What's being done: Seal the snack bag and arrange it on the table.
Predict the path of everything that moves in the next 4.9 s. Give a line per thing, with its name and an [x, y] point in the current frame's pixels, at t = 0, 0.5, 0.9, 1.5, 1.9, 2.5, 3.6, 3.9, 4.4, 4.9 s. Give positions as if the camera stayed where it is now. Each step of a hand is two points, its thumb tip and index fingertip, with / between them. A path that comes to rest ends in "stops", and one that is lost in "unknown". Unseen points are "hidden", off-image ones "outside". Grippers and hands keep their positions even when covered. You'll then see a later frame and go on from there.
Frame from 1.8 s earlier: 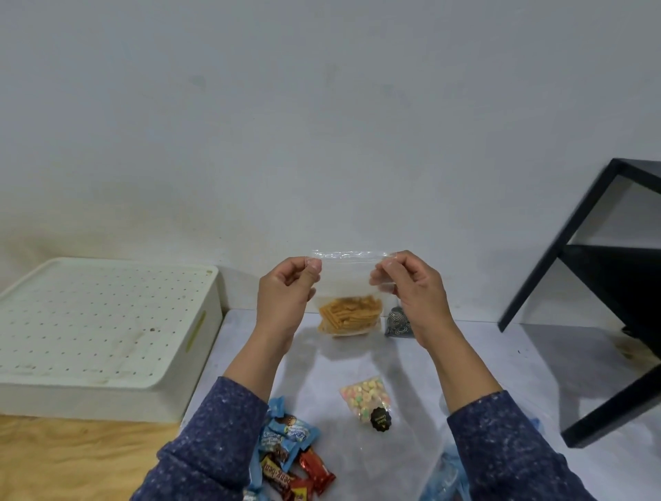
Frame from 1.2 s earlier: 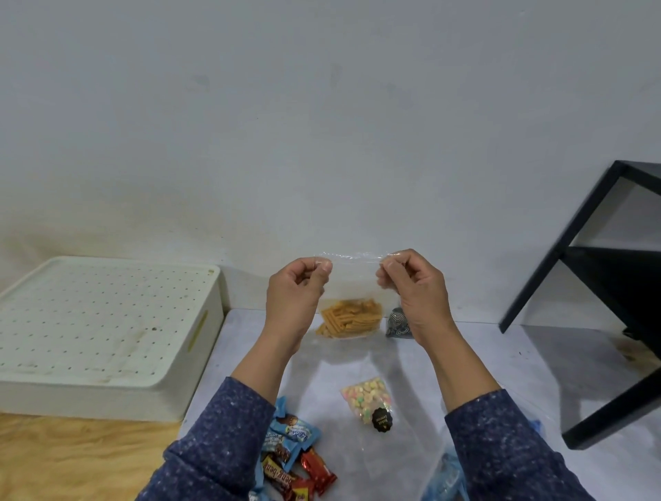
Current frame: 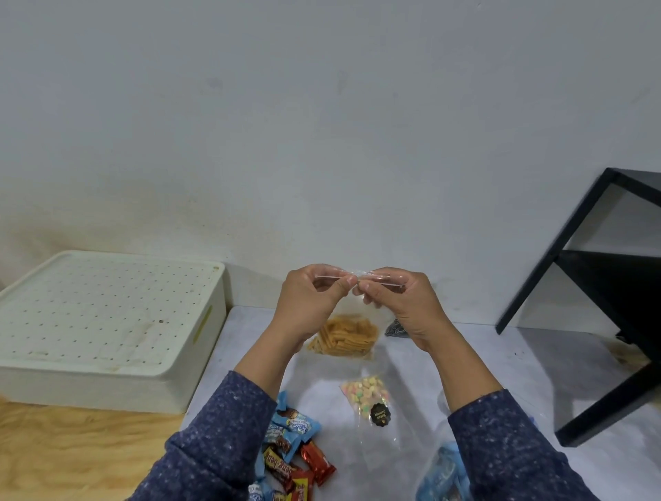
clear zip bag of orange stick crackers: [346, 324] [352, 328] [357, 327] [349, 328] [339, 329] [369, 338] [410, 330] [401, 346] stops
clear zip bag of pastel candies: [373, 405] [373, 405] [373, 405] [373, 405] [373, 405] [373, 405] [373, 405] [373, 405] [373, 405] [376, 384]
left hand: [354, 275]/[352, 276] [354, 269]/[353, 277] [350, 278]/[354, 276] [344, 274]/[348, 266] [332, 280]/[339, 281] [361, 306]/[369, 297] [406, 313]/[406, 296] [387, 347]/[387, 326] [380, 435]/[372, 407] [380, 383]/[369, 376]
right hand: [360, 284]/[355, 283] [360, 284]/[359, 281] [360, 279]/[362, 270] [356, 284]/[351, 272] [348, 285]/[347, 269] [387, 313]/[378, 299] [433, 308]/[425, 295] [422, 345]/[410, 332] [390, 427]/[378, 412] [383, 384]/[385, 375]

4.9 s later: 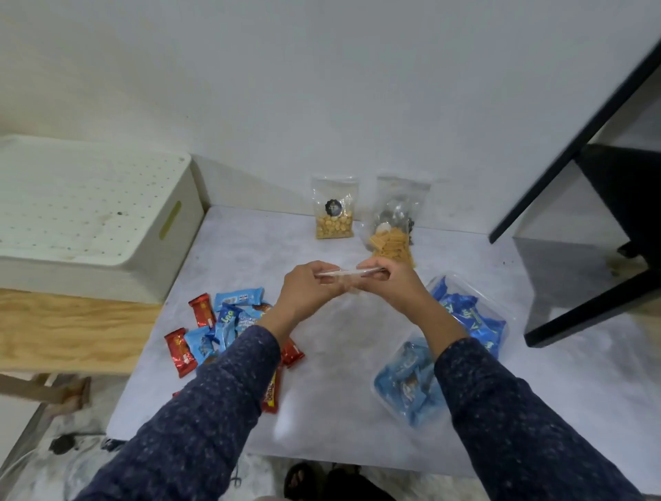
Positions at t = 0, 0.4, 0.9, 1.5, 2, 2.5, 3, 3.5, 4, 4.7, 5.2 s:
clear zip bag of pastel candies: [349, 281] [345, 245] [326, 206] [301, 201] [300, 206] [305, 216] [308, 220] [315, 218] [309, 210] [283, 214] [305, 232]
left hand: [349, 279]/[340, 272] [330, 207]/[331, 207] [293, 158]/[297, 161] [268, 148]/[278, 157] [281, 156]/[284, 159] [302, 168]/[299, 168] [309, 172]/[307, 173] [309, 164]/[310, 171] [292, 152]/[295, 167] [271, 133]/[276, 153] [288, 217]/[307, 200]
right hand: [352, 280]/[356, 272] [371, 210]/[368, 214] [354, 166]/[353, 170] [321, 161]/[317, 164] [310, 167]/[311, 165] [312, 171]/[311, 168] [311, 172]/[311, 175] [317, 173]/[319, 172] [306, 172]/[301, 163] [303, 194]/[289, 189] [322, 213]/[312, 203]

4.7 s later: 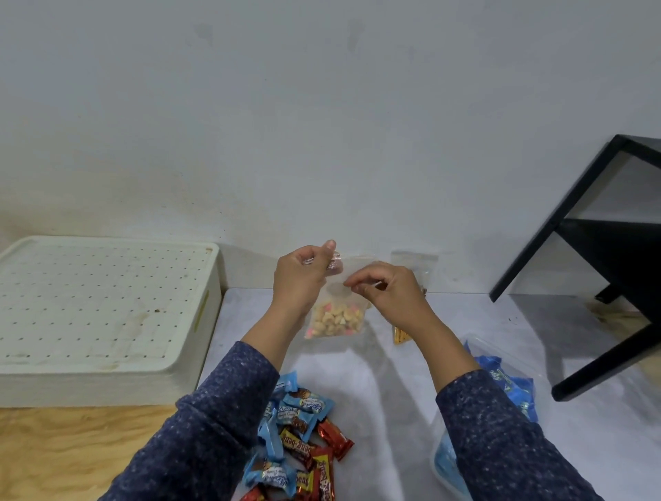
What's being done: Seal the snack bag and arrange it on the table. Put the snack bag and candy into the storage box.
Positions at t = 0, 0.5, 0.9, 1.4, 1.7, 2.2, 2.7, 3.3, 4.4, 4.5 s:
clear zip bag of pastel candies: [337, 305] [345, 316] [354, 307] stops
white perforated storage box lid: [89, 302] [89, 302] [89, 302] [89, 302] [89, 302] [89, 302] [89, 302] [89, 302] [86, 279] [75, 271]
left hand: [335, 239]/[336, 254] [331, 304]/[350, 288] [340, 299]/[355, 284] [344, 296]/[353, 280] [345, 291]/[348, 270] [346, 287]/[319, 268] [271, 293]/[245, 282] [121, 344]/[76, 342] [91, 321]/outside [82, 318]/outside
right hand: [355, 286]/[345, 282] [363, 297]/[355, 290] [372, 292]/[364, 287] [376, 289]/[364, 281] [375, 283]/[364, 272] [378, 283]/[381, 266] [327, 310]/[347, 295] [175, 330]/[196, 302] [134, 321]/[174, 266] [125, 319]/[167, 260]

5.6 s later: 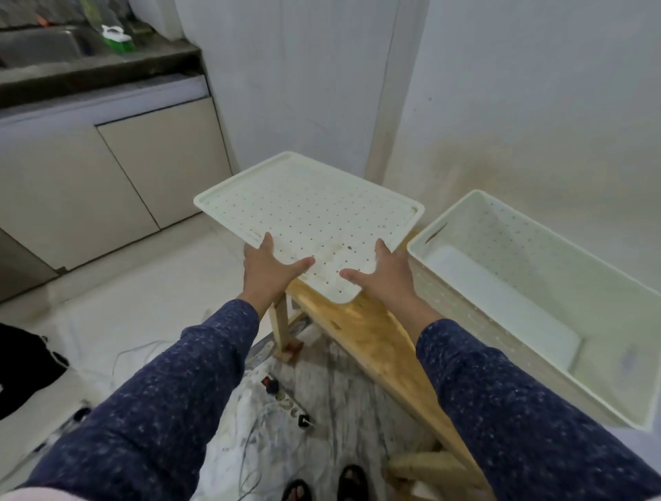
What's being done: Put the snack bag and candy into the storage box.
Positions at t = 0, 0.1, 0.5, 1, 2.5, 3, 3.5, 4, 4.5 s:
white perforated storage box lid: [310, 215] [309, 222] [325, 248] [314, 234] stops
left hand: [317, 255]/[271, 236] [312, 259]/[268, 239] [324, 278]/[291, 255] [318, 279]/[306, 281] outside outside outside outside outside
right hand: [338, 269]/[381, 238] [335, 270]/[376, 242] [342, 293]/[377, 270] [366, 304]/[373, 302] outside outside outside outside outside

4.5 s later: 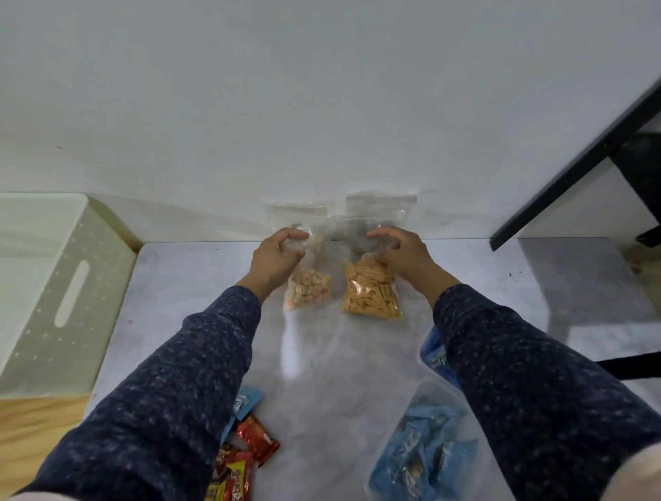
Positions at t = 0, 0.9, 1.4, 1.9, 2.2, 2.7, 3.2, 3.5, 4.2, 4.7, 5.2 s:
clear zip bag of orange stick crackers: [370, 272] [213, 220] [57, 207] [9, 228] [72, 250] [71, 249] [63, 253] stops
clear zip bag of pastel candies: [309, 274] [67, 247] outside outside [18, 261] [31, 261] stops
clear zip bag of yellow puffs with black sticker: [297, 219] [297, 219] [297, 219] [297, 219] [297, 219] [297, 219] [297, 219] [297, 219] [297, 219] [302, 240] [308, 251]
clear zip bag of dark striped sweets: [374, 223] [374, 223] [374, 223] [374, 223] [374, 223] [374, 223] [374, 223] [374, 223] [374, 223] [374, 238] [365, 248]
left hand: [303, 250]/[309, 238] [15, 213]/[7, 202] outside outside outside outside/[1, 230] outside outside [221, 215]/[195, 222] [302, 235]/[292, 223] [295, 240]/[302, 223]
right hand: [378, 254]/[368, 237] [155, 220]/[120, 206] outside outside [23, 230]/[5, 226] [47, 226]/[34, 234] [20, 217]/[26, 223] [75, 228]/[83, 243] [369, 253]/[394, 264] [381, 241]/[383, 226] [367, 237]/[366, 227]

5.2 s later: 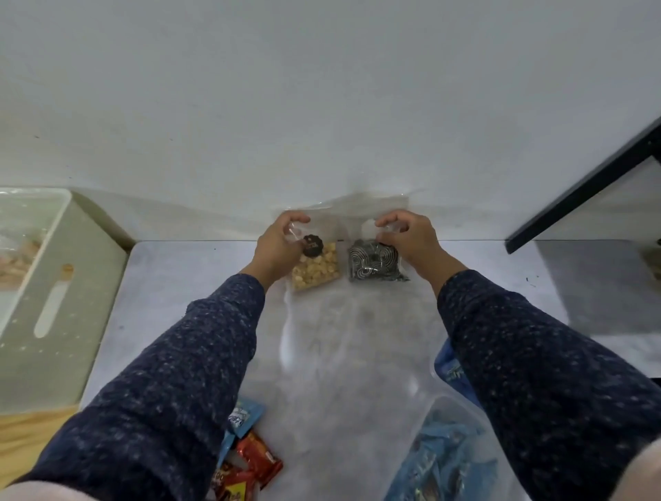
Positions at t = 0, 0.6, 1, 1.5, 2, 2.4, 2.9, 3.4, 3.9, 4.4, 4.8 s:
clear zip bag of yellow puffs with black sticker: [313, 252] [168, 233] outside outside outside outside outside outside outside outside hidden
clear zip bag of dark striped sweets: [374, 249] [272, 231] [35, 212] outside outside [28, 280] [38, 285] stops
left hand: [300, 241]/[308, 222] [158, 215]/[162, 198] outside outside outside outside outside outside outside [227, 301]/[188, 233] [428, 396]/[402, 330]
right hand: [378, 239]/[377, 227] [266, 221]/[252, 204] outside outside outside outside outside outside [54, 267]/[83, 293] [429, 395]/[486, 411] [531, 461]/[577, 430]

